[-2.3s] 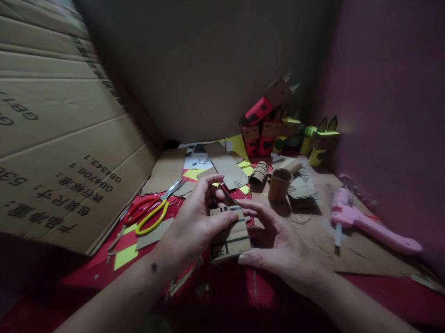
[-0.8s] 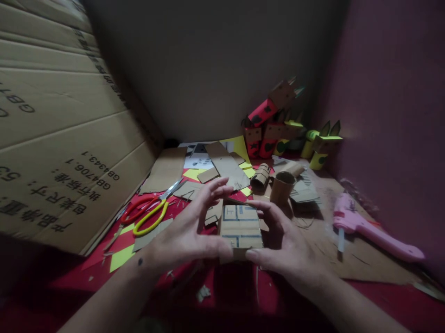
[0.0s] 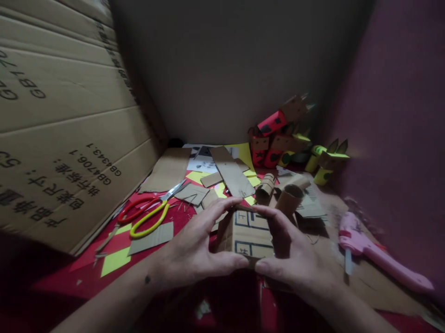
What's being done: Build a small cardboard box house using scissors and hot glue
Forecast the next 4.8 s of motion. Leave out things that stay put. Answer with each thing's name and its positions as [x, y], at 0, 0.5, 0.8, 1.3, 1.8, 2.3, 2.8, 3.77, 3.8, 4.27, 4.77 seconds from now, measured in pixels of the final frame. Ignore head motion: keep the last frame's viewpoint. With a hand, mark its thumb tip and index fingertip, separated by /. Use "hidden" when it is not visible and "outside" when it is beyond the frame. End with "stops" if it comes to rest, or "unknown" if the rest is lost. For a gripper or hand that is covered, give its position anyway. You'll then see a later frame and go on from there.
small folded cardboard box: [247, 236] [246, 225] [251, 224] [249, 223] [253, 219] [255, 218] [254, 218] [258, 225] [257, 225] [263, 232] [266, 236]
left hand: [248, 259]/[244, 201] [221, 196]/[230, 176] [224, 239]/[236, 186] [233, 227]/[248, 203] [240, 228]/[251, 201] [239, 225]/[250, 201] [238, 226]/[252, 203] [245, 235]/[257, 219] [245, 235]/[257, 220] [245, 240]/[267, 233] [252, 266]/[287, 268]
right hand: [255, 269]/[254, 211] [265, 240]/[255, 193] [279, 214]/[261, 198] [269, 213]/[257, 206] [272, 206]/[261, 199] [273, 206]/[261, 198] [271, 208]/[263, 199] [268, 202]/[262, 201] [268, 203]/[262, 201] [264, 207]/[251, 207] [263, 205]/[248, 215]

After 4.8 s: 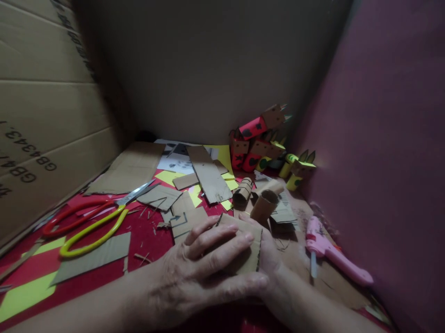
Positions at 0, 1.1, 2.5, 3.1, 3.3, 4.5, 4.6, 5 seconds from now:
small folded cardboard box: [241, 248] [244, 250] [208, 218] [208, 224] [209, 225] [203, 211] [204, 212] [206, 208]
left hand: [224, 287]/[262, 285] [263, 290]/[270, 235] [223, 235]/[224, 199] [212, 237]/[222, 195] [212, 236]/[222, 199] [192, 187]/[203, 190] [193, 192]/[202, 183] [205, 220]/[209, 181]
right hand: [241, 213]/[224, 224] [237, 212]/[229, 219] [220, 199]/[209, 197] [220, 201]/[211, 202] [221, 201]/[209, 204] [221, 207]/[203, 205] [221, 207]/[204, 204] [223, 204]/[209, 202]

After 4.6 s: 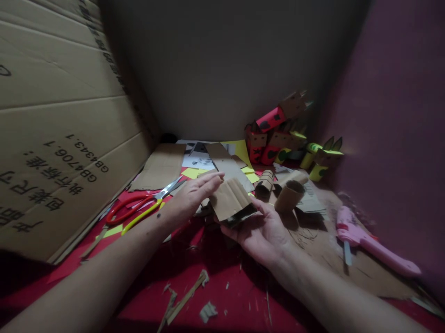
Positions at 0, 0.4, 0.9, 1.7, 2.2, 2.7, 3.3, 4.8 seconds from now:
small folded cardboard box: [232, 202] [234, 197] [235, 197] [238, 194] [286, 185] [290, 219] [271, 219] [281, 214]
left hand: [222, 183]/[227, 175] [236, 208]/[236, 171] [236, 205]/[233, 174] [230, 205]/[238, 171] unknown
right hand: [248, 196]/[230, 195] [248, 194]/[236, 192] [250, 193]/[237, 197] [253, 191]/[242, 188] [304, 185]/[278, 181] [299, 206]/[278, 207] [437, 235]/[424, 230] [301, 240]/[299, 222]

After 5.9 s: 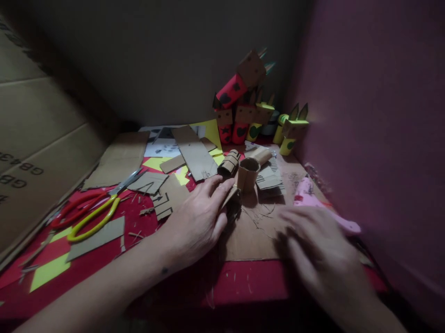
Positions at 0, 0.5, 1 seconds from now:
right hand: [289, 228]/[276, 214] [264, 241]/[257, 237] [317, 233]/[309, 212]

